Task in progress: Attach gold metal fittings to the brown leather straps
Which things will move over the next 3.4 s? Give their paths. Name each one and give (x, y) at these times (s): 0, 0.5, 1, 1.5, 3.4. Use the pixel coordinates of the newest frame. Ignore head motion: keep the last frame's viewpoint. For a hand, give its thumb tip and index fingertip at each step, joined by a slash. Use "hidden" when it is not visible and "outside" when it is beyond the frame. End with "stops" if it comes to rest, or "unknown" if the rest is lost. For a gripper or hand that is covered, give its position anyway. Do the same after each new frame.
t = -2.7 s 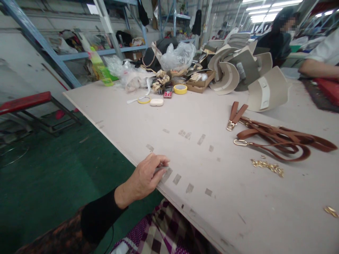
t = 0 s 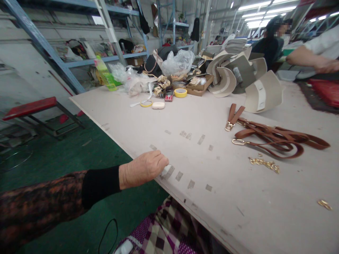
crumpled white tissue: hidden hidden (207, 247) outside hidden
left hand: (162, 164)/(162, 170) (170, 178)/(169, 175) (183, 224)/(192, 205) outside/(195, 204) (171, 243)/(167, 239)

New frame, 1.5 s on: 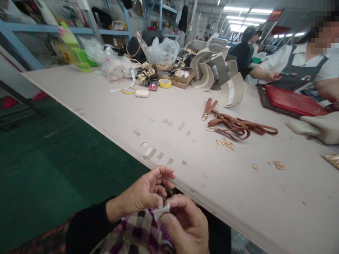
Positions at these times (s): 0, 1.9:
left hand: (163, 208)/(172, 174) (151, 199)/(148, 199)

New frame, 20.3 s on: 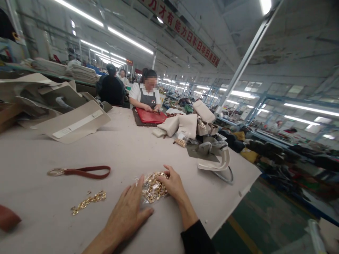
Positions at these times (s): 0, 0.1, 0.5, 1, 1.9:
clear plastic bag of gold fittings: (153, 187) (153, 188) (158, 188) (154, 187) (155, 180)
left hand: (145, 206)/(143, 178) (144, 206)/(144, 176) (154, 206)/(149, 176) (144, 202)/(138, 172) (145, 198)/(132, 170)
right hand: (159, 177)/(163, 165) (160, 177)/(162, 166) (163, 178)/(166, 178) (164, 171)/(166, 173) (168, 167)/(166, 170)

